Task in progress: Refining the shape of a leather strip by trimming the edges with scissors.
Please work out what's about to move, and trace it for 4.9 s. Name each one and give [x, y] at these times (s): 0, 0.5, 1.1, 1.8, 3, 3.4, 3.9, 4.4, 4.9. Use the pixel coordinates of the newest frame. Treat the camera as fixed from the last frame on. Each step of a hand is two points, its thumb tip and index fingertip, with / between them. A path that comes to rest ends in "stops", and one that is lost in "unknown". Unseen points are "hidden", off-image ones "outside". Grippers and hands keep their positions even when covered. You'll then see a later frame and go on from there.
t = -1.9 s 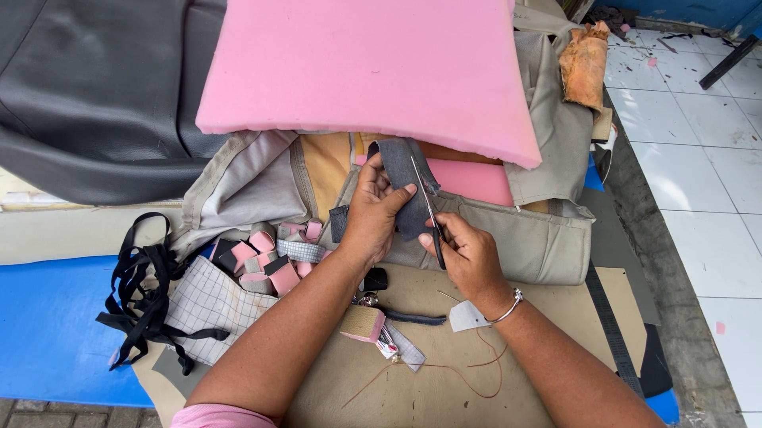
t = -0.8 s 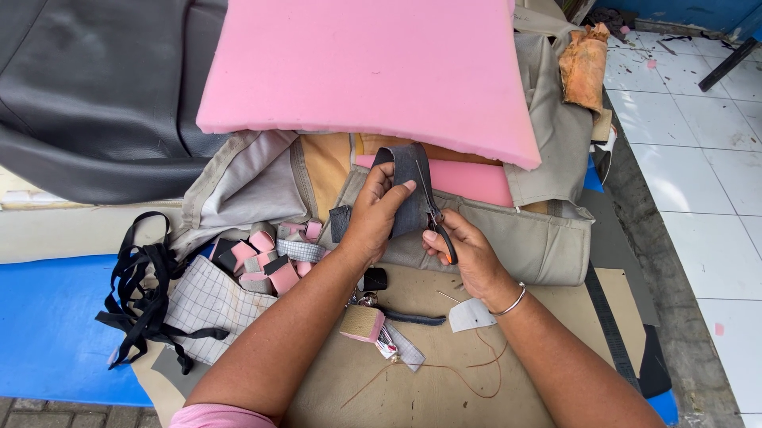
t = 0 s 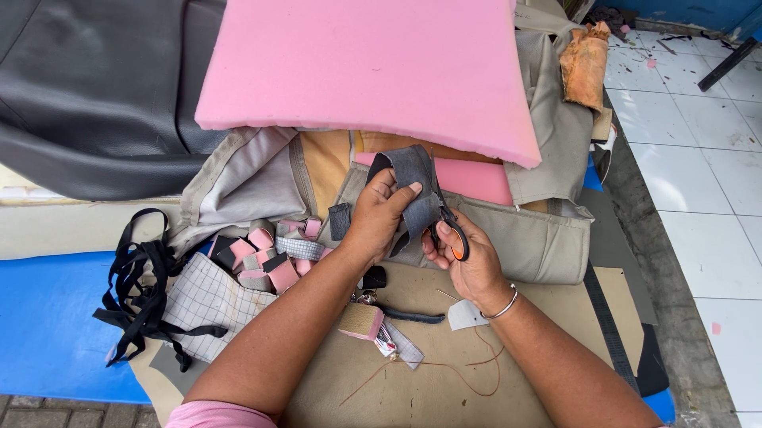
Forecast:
dark grey leather strip: [412, 172] [413, 172] [412, 177] [403, 172] [407, 176] [409, 178] [407, 175] [395, 161] [406, 169]
black and orange scissors: [445, 218] [447, 218] [441, 216] [434, 228] [437, 229] [438, 232] [439, 228] [429, 235] [437, 237]
left hand: [422, 183]/[419, 179] [424, 188]/[417, 181] [428, 195]/[416, 175] [405, 182]/[404, 171] [410, 187]/[414, 189] [413, 188]/[416, 193] [414, 189]/[418, 200] [388, 165]/[387, 154] [405, 181]/[368, 146]
right hand: [440, 222]/[432, 224] [440, 225]/[433, 226] [436, 222]/[434, 230] [423, 233]/[420, 237] [429, 231]/[424, 238] [426, 230]/[422, 231] [426, 230]/[423, 235] [418, 243]/[420, 242] [425, 236]/[425, 237]

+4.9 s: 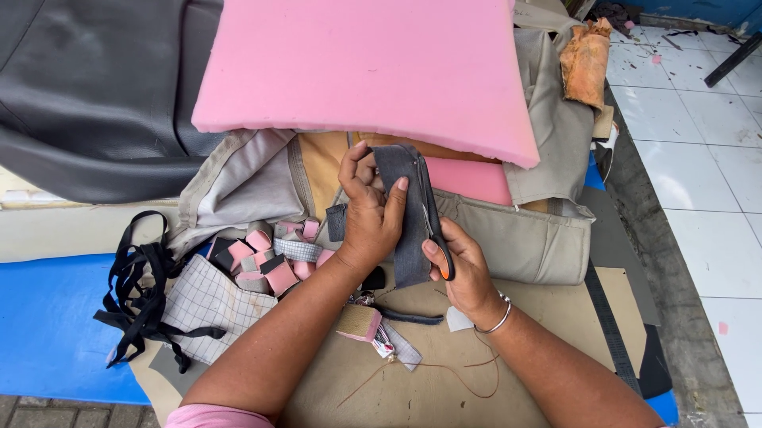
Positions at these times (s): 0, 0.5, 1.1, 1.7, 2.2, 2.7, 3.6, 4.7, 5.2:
dark grey leather strip: [401, 170] [399, 166] [408, 171] [407, 173] [414, 183] [404, 193] [404, 200] [408, 211] [411, 212]
black and orange scissors: [433, 238] [430, 236] [436, 231] [432, 229] [442, 223] [424, 225] [425, 216] [424, 230] [426, 228]
left hand: [400, 182]/[363, 147] [395, 175]/[391, 137] [406, 178]/[412, 182] [402, 182]/[409, 191] [418, 191]/[417, 209] [396, 168]/[395, 186] [394, 178]/[401, 186] stops
right hand: [422, 237]/[421, 238] [421, 234]/[419, 238] [424, 230]/[423, 233] [417, 231]/[417, 227] [422, 213]/[424, 220] [415, 230]/[417, 232] [414, 218]/[414, 224] [414, 226]/[408, 230] [415, 226]/[412, 230]

